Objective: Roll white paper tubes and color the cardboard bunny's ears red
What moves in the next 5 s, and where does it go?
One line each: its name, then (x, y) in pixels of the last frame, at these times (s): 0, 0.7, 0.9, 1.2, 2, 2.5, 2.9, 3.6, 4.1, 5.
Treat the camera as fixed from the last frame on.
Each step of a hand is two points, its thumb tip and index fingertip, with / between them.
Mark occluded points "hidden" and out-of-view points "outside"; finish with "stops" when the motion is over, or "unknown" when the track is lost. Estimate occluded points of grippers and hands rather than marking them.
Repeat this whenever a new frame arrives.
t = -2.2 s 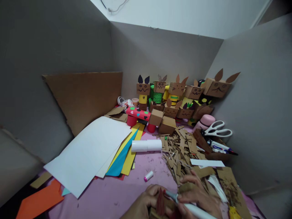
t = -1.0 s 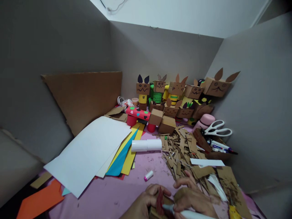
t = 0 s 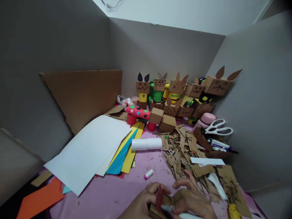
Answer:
white marker with pink end: (186, 216) (186, 218) (188, 218) (190, 216) (188, 214) (190, 210) (188, 212) (167, 215) (182, 218) (210, 206)
cardboard bunny head with red ears: (160, 208) (161, 208) (161, 209) (162, 210) (161, 211) (162, 212) (162, 212) (161, 210) (161, 211) (164, 217)
right hand: (171, 212)/(174, 216) (172, 212)/(176, 215) (171, 213)/(175, 215) (173, 214)/(176, 214) (172, 210)/(177, 212) (175, 206)/(176, 208) (175, 205)/(177, 209) (170, 214)/(173, 218) (172, 211)/(174, 218) (182, 204)/(184, 206)

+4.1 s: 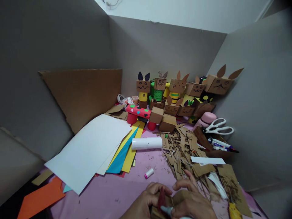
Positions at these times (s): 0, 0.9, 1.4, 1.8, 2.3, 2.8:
white marker with pink end: (182, 217) (210, 206) (208, 201) (205, 202) (208, 196) (196, 212)
cardboard bunny head with red ears: (161, 209) (164, 215) (163, 216) (163, 216) (163, 207) (162, 207)
right hand: (172, 210)/(174, 217) (182, 203)/(184, 205) (185, 204)/(185, 203) (183, 210)/(182, 209) (188, 199)/(186, 197) (182, 203)/(185, 183)

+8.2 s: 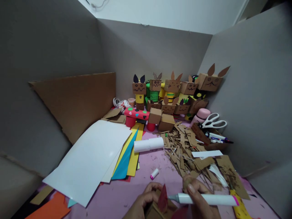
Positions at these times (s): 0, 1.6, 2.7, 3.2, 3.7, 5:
white marker with pink end: (204, 199) outside hidden hidden (198, 214) (201, 215)
cardboard bunny head with red ears: hidden outside (160, 211) stops
right hand: (189, 186)/(191, 203) outside unknown

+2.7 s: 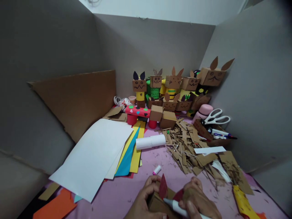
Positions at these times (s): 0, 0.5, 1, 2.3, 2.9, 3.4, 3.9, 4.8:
white marker with pink end: hidden hidden (200, 209) (203, 210) (204, 206) (209, 204) (210, 204) (204, 206)

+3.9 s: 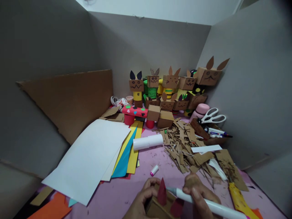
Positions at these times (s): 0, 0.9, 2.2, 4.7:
white marker with pink end: (207, 204) (201, 206) (206, 202) (201, 203)
right hand: (193, 190)/(187, 200) (186, 196)/(181, 206) (190, 191)/(184, 199) (188, 191)/(182, 199)

